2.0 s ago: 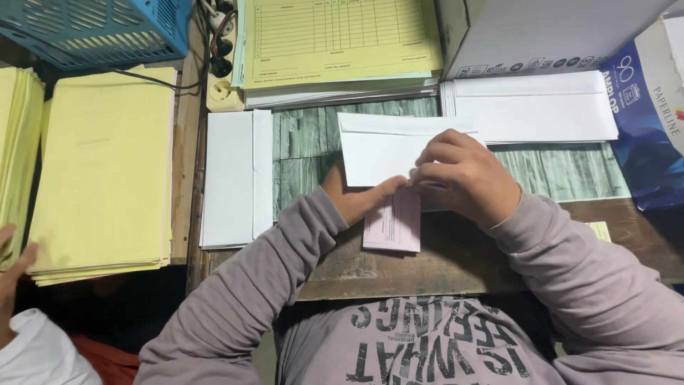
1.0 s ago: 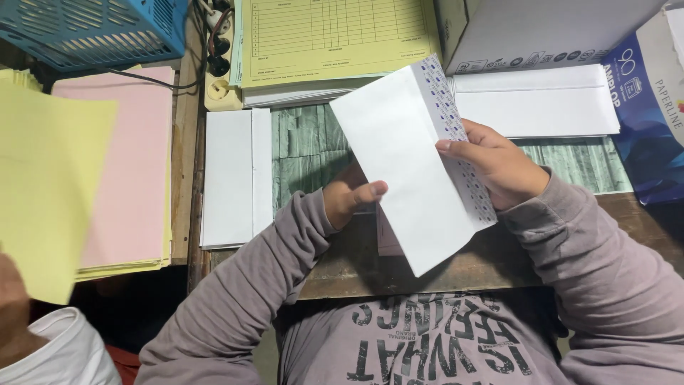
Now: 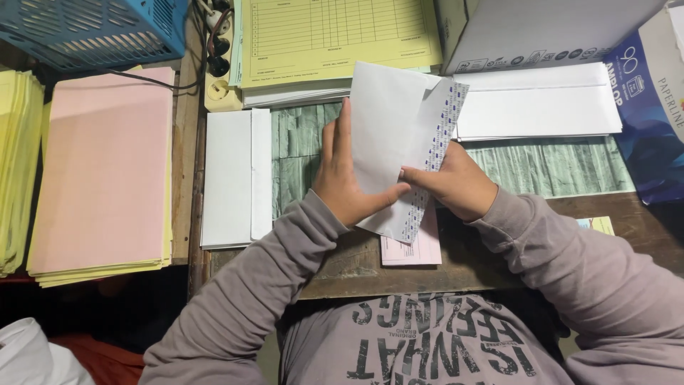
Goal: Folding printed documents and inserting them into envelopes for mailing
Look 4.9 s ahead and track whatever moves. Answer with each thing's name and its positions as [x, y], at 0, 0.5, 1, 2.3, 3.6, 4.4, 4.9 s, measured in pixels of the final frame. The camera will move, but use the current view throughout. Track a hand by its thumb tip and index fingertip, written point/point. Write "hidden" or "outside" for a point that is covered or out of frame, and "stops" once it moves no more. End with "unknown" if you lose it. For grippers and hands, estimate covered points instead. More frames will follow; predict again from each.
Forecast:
white envelope: [398, 150] [387, 149] [361, 133] [349, 125] [362, 128] [359, 128] [381, 138]
folded pink printed form: [424, 222] [424, 222] [411, 185] [445, 148] [425, 138] [429, 139] [423, 147]
left hand: [405, 187]/[344, 101] [363, 176]/[327, 94] [349, 153]/[312, 96] [366, 153]/[296, 95] [392, 171]/[318, 100] [400, 171]/[314, 105] [368, 147]/[327, 96]
right hand: [393, 167]/[396, 149] [400, 167]/[396, 167] [413, 201]/[385, 180] [453, 147]/[421, 94] [423, 141]/[417, 130] [420, 150]/[422, 138] [410, 149]/[405, 136]

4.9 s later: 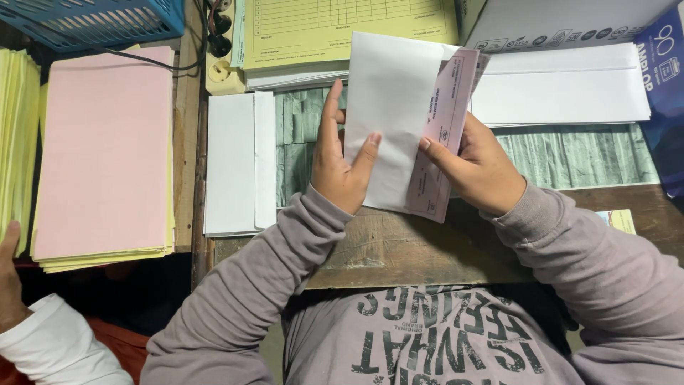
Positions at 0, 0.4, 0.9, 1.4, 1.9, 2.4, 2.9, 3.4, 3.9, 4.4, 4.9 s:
white envelope: [393, 123] [386, 117] [396, 120] [387, 118] [377, 115] [389, 108] [257, 127] [237, 158] stops
folded pink printed form: [440, 134] [433, 119] [435, 117] hidden hidden hidden hidden hidden hidden hidden hidden
yellow printed form: [344, 19] [344, 19] [344, 19] [344, 19] [344, 19] [344, 19] [344, 19] [344, 19] [336, 1] [337, 11] [335, 8]
left hand: [379, 133]/[336, 77] [361, 127]/[351, 95] [368, 134]/[356, 99] [372, 136]/[350, 96] [365, 130]/[335, 87] [410, 172]/[330, 81] [295, 170]/[233, 105] [275, 175]/[217, 138] [278, 166]/[219, 132] [276, 164]/[224, 135] [281, 167]/[228, 137]
right hand: [423, 135]/[418, 121] [438, 131]/[426, 106] [434, 136]/[426, 131] [430, 140]/[421, 119] [449, 124]/[438, 138] [426, 158]/[402, 129] [413, 174]/[389, 125] [407, 88]/[393, 59] [427, 41]/[407, 43] [417, 57]/[419, 58] [428, 40]/[432, 47]

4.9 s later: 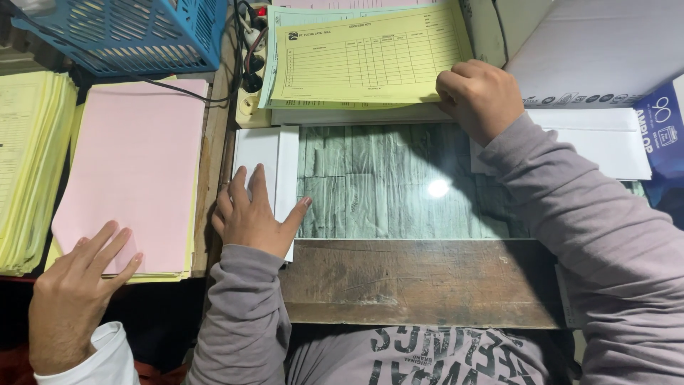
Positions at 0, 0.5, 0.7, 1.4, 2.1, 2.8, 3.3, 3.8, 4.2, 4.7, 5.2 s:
yellow printed form: [370, 59] [371, 61] [372, 60] [369, 51] [374, 191] [436, 225] [419, 233] [424, 235] [420, 235] [409, 222] [401, 220]
left hand: [307, 200]/[258, 168] [308, 199]/[261, 169] [309, 199]/[262, 169] [310, 201]/[264, 170] [361, 226]/[363, 214] [399, 285]/[462, 244] [436, 313]/[433, 235] [390, 299]/[399, 226] [409, 278]/[402, 220] [416, 265]/[415, 197] [410, 244]/[399, 183]
right hand: [451, 92]/[456, 98] [428, 102]/[431, 98] [434, 97]/[432, 95] [425, 86]/[435, 87] [406, 285]/[399, 273] [600, 256]/[500, 237] [506, 263]/[522, 187] [512, 248]/[532, 183] [481, 240]/[489, 215] [450, 244]/[442, 184] [429, 244]/[420, 199]

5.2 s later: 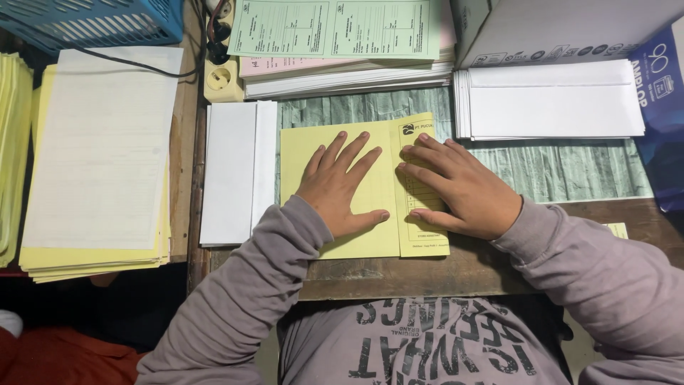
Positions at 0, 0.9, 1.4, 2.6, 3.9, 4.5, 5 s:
left hand: [389, 214]/[377, 152] [390, 214]/[380, 151] [396, 220]/[389, 150] [401, 228]/[388, 149] [399, 229]/[386, 147] [399, 227]/[388, 148] [400, 224]/[384, 137]
right hand: [408, 213]/[398, 167] [402, 216]/[393, 168] [402, 217]/[392, 167] [401, 224]/[389, 167] [423, 300]/[437, 225] [418, 219]/[428, 152] [428, 201]/[453, 127]

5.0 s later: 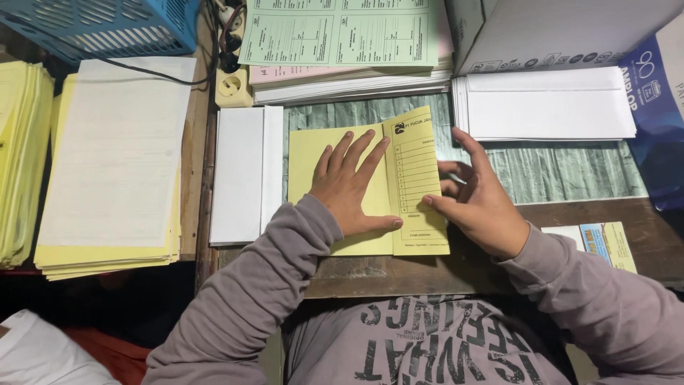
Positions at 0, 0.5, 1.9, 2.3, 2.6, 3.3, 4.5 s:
yellow printed form: [381, 189] [408, 172] [396, 194] [411, 181] [403, 174] [404, 181] [376, 182]
left hand: [402, 224]/[386, 141] [251, 199]/[280, 143] [375, 221]/[384, 179] [405, 238]/[408, 171] [416, 225]/[419, 191] [398, 229]/[405, 176] [378, 199]/[370, 145]
right hand: [428, 200]/[452, 130] [479, 201]/[473, 199] [456, 207]/[452, 188] [481, 186]/[458, 153] [463, 191]/[456, 160] [433, 202]/[430, 137] [399, 210]/[389, 167]

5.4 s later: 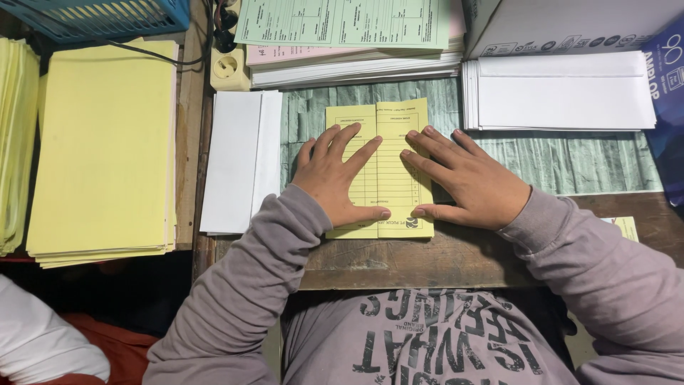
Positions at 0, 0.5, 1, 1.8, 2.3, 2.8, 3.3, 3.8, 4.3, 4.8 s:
yellow printed form: [379, 170] [379, 169] [379, 169] [378, 171] [380, 170] [378, 167] [382, 162] [423, 90] [385, 187] [382, 181]
left hand: [387, 214]/[378, 140] [389, 217]/[378, 140] [388, 217]/[379, 141] [389, 216]/[379, 140] [387, 242]/[377, 137] [387, 240]/[378, 131] [387, 232]/[374, 126] [383, 156]/[348, 97] [371, 167]/[334, 116] [352, 149]/[314, 101]
right hand: [411, 213]/[399, 154] [417, 218]/[412, 152] [392, 187]/[419, 127] [410, 288]/[432, 216] [418, 186]/[417, 139] [423, 157]/[460, 98] [421, 151]/[422, 152] [460, 133]/[461, 114] [443, 178]/[427, 183] [408, 198]/[409, 168]

